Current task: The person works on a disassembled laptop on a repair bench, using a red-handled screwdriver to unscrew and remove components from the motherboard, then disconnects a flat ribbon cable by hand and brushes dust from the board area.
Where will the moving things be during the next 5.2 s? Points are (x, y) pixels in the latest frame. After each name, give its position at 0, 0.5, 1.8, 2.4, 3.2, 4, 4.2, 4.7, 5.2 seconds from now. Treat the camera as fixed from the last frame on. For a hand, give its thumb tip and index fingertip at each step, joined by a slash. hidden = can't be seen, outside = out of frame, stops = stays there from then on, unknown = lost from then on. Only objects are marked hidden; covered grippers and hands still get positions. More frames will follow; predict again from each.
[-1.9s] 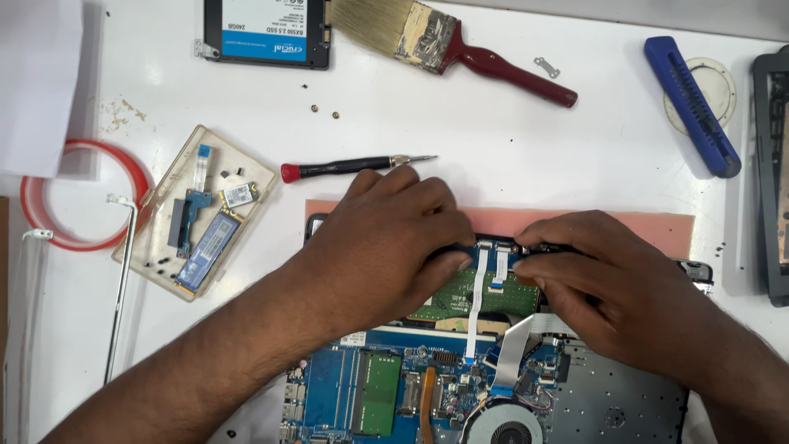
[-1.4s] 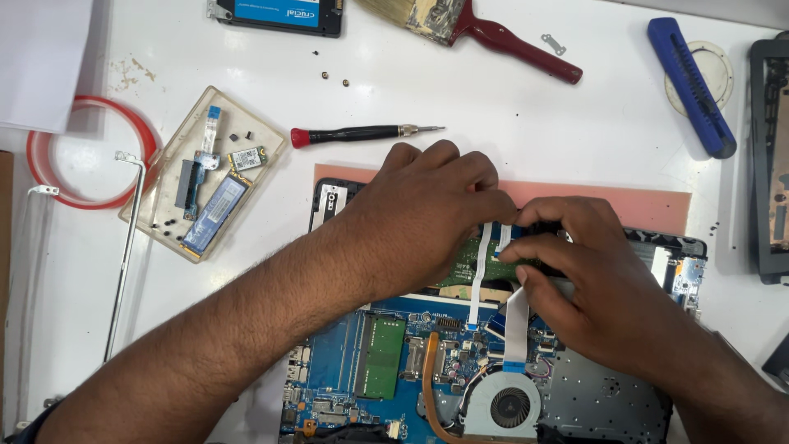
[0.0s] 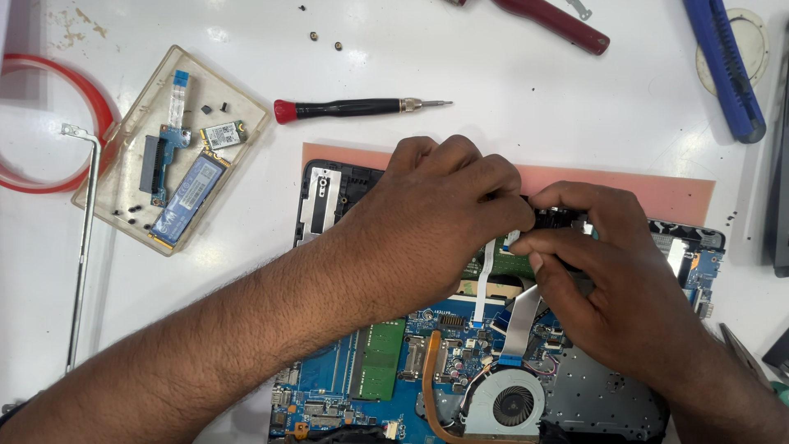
wide grey-white ribbon cable with blue tip: (529, 300) (529, 300) (529, 300) (529, 300) (599, 243) (564, 233) (544, 244) (526, 270) (528, 298)
left hand: (468, 226)/(521, 219) (488, 242)/(516, 237) (478, 232)/(519, 221) (434, 272)/(462, 227) (471, 306)/(482, 276) (450, 338)/(469, 314) (456, 352)/(475, 309) (471, 373)/(484, 319) (478, 386)/(483, 342)
right hand: (539, 267)/(522, 253) (539, 267)/(522, 250) (525, 291)/(519, 250) (571, 316)/(573, 267) (583, 265)/(572, 255) (528, 257)/(519, 239) (507, 269)/(497, 247) (491, 302)/(498, 279) (514, 329)/(521, 320)

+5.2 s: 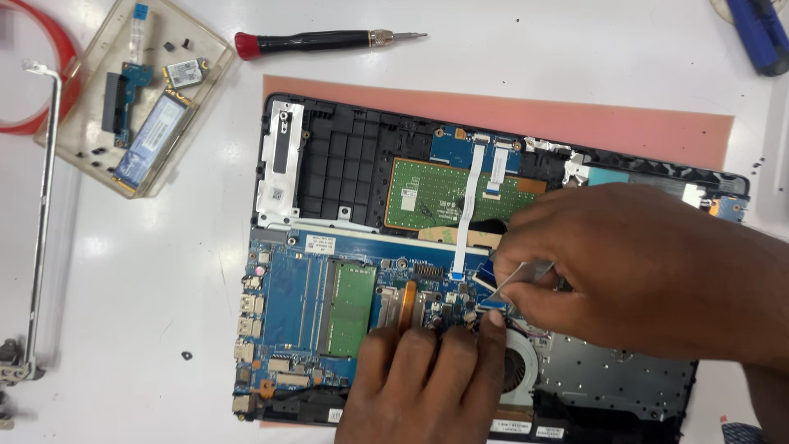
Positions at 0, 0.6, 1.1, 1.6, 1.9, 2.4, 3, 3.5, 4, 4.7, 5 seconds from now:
wide grey-white ribbon cable with blue tip: (533, 270) (512, 283) (510, 288) (506, 288) (504, 289) (555, 227) (566, 228) (558, 236) (553, 246) (556, 238) (508, 273)
left hand: (480, 367)/(485, 320) (477, 367)/(483, 332) (474, 366)/(482, 335) (488, 370)/(488, 338) (480, 359)/(479, 320) (495, 346)/(476, 296) (488, 345)/(471, 289) (455, 355)/(454, 301) (472, 360)/(462, 315) (471, 335)/(456, 286) (466, 319)/(457, 269)
right hand: (519, 305)/(527, 296) (507, 316)/(539, 317) (501, 323)/(522, 320) (504, 324)/(522, 315) (515, 318)/(518, 278) (552, 325)/(534, 289) (550, 320)/(526, 284) (545, 343)/(504, 319) (540, 373)/(506, 345) (537, 353)/(498, 331) (547, 329)/(517, 308)

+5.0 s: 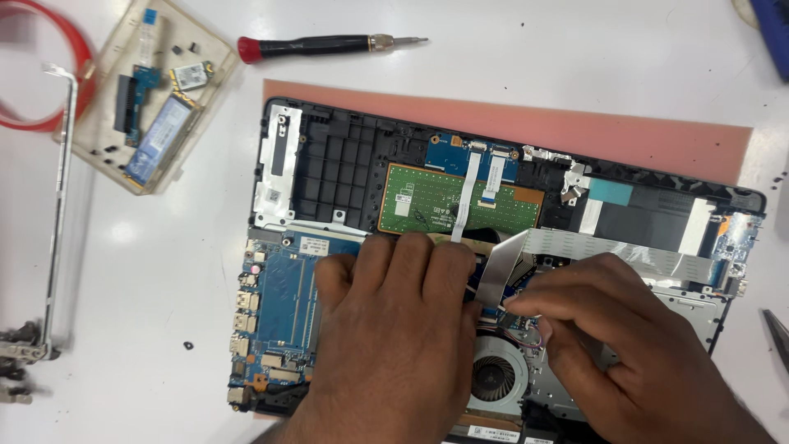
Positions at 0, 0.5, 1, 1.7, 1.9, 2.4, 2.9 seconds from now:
long narrow white ribbon cable: (465, 210) (465, 210) (491, 209) (520, 218) (523, 215) (508, 225) (494, 235)
left hand: (468, 323)/(460, 273) (406, 307)/(413, 271) outside (463, 443)/(490, 411) (455, 338)/(474, 298) (451, 291)/(472, 276) (330, 280)/(326, 243)
right hand: (553, 337)/(523, 314) (561, 285)/(534, 247) (517, 245)/(483, 234) (530, 255)/(531, 246) (536, 253)/(543, 248) (536, 265)/(522, 251) (494, 272)/(485, 266)

